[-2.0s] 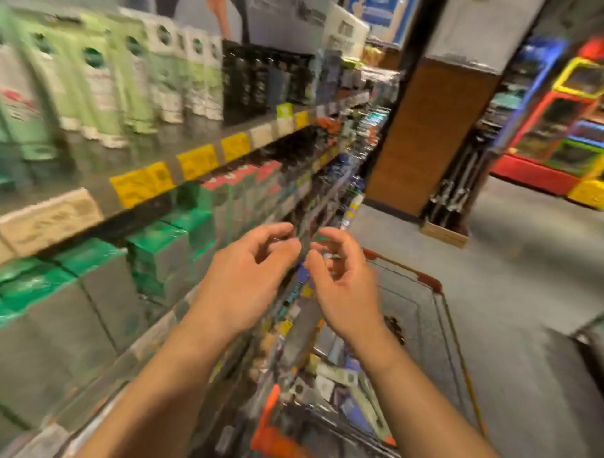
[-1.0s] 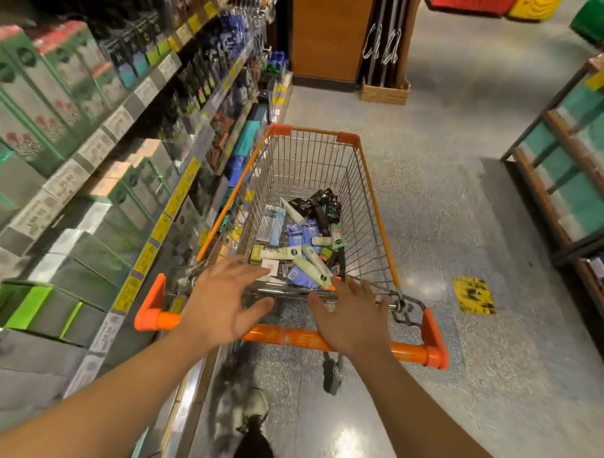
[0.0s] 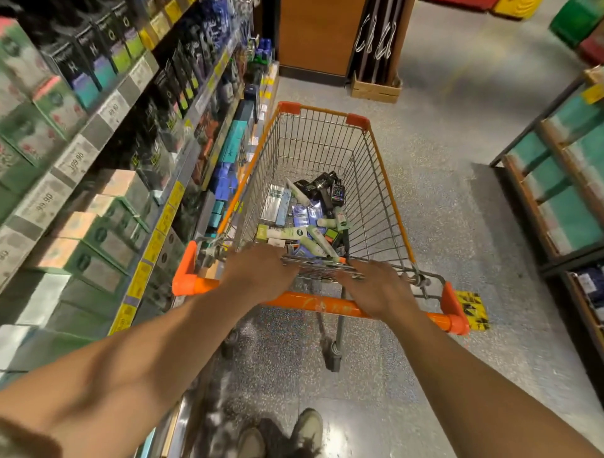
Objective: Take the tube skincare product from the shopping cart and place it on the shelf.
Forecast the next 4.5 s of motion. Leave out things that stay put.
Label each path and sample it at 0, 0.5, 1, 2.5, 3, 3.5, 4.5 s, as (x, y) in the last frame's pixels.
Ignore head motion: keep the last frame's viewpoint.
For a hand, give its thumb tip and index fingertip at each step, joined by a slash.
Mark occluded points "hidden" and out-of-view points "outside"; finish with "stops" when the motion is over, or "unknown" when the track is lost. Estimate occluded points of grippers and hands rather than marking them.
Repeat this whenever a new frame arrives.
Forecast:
orange-trimmed wire shopping cart: (316, 212) (321, 200) (332, 200) (325, 168) stops
green tube with pink flower label: (322, 243) (322, 243) (322, 243) (322, 243) (322, 243) (328, 178) outside
left hand: (296, 264)/(283, 248) (303, 246)/(291, 243) (309, 242)/(291, 233) (323, 181)/(306, 194) (308, 198)/(295, 205) (297, 196)/(296, 201) (260, 61)/(260, 60)
right hand: (336, 270)/(350, 258) (343, 250)/(354, 238) (346, 250)/(355, 236) (325, 225)/(331, 226) (319, 245)/(331, 239) (328, 229)/(328, 233) (249, 40)/(252, 67)

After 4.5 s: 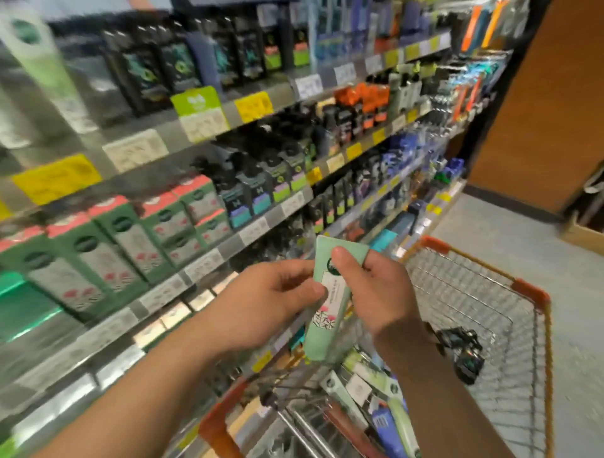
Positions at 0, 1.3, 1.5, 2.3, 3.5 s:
green tube with pink flower label: (330, 297) outside outside outside outside
left hand: (336, 284)/(346, 273) outside outside outside outside
right hand: (342, 252)/(335, 275) outside outside outside outside

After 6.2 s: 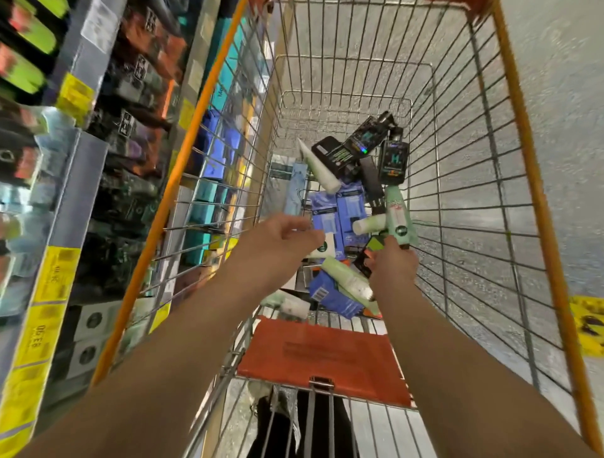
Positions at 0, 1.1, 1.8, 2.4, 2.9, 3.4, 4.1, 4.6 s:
green tube with pink flower label: (397, 217) (376, 237) hidden hidden hidden hidden hidden hidden
left hand: (322, 227)/(314, 221) (275, 257)/(285, 243) unknown
right hand: (384, 240)/(388, 246) (383, 248)/(382, 256) unknown

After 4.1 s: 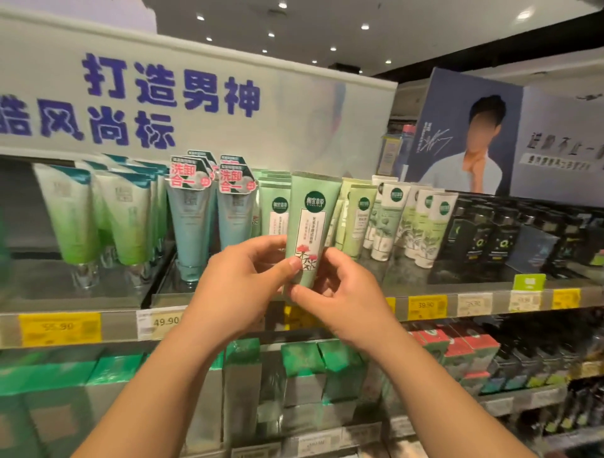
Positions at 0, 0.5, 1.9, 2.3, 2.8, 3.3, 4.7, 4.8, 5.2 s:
green tube with pink flower label: (310, 229) (286, 227) (282, 239) stops
left hand: (303, 260)/(298, 242) (271, 256)/(269, 236) (282, 304)/(278, 264) (375, 385)/(378, 348) outside outside outside outside outside
right hand: (290, 291)/(297, 266) (266, 275)/(280, 257) (334, 291)/(336, 284) (413, 372)/(413, 366) outside outside outside outside outside

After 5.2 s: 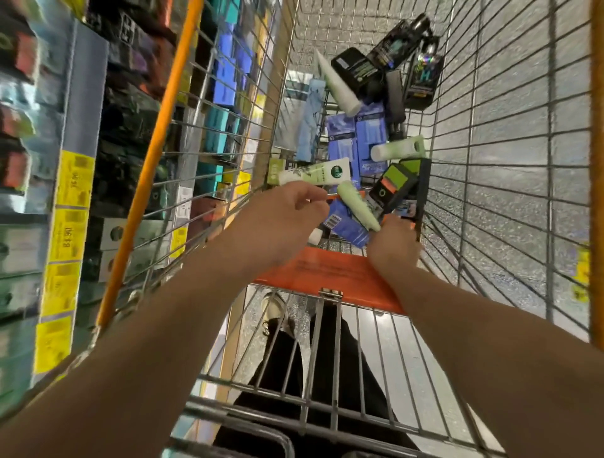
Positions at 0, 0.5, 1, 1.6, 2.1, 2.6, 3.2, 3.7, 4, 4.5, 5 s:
light green tube with white label: (359, 206) (293, 228) hidden hidden hidden hidden hidden hidden hidden hidden hidden
left hand: (327, 196)/(331, 190) (260, 210)/(278, 198) unknown
right hand: (375, 235)/(386, 227) (354, 199)/(357, 221) unknown

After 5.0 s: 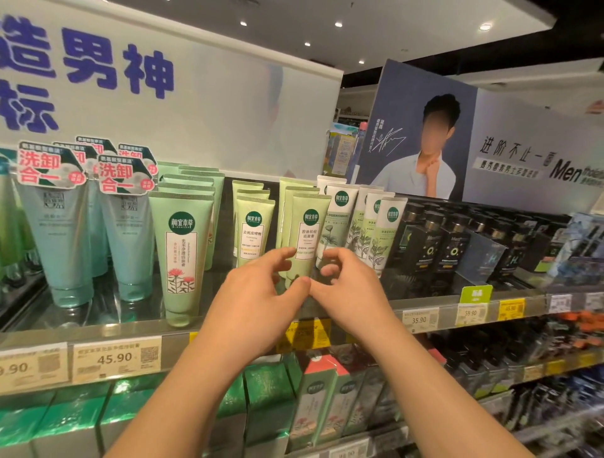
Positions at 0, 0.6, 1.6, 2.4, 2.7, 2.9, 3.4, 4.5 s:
left hand: (309, 271)/(297, 237) (470, 393)/(448, 322) outside outside outside outside outside outside
right hand: (298, 276)/(320, 251) (449, 333)/(452, 315) outside outside outside outside outside outside

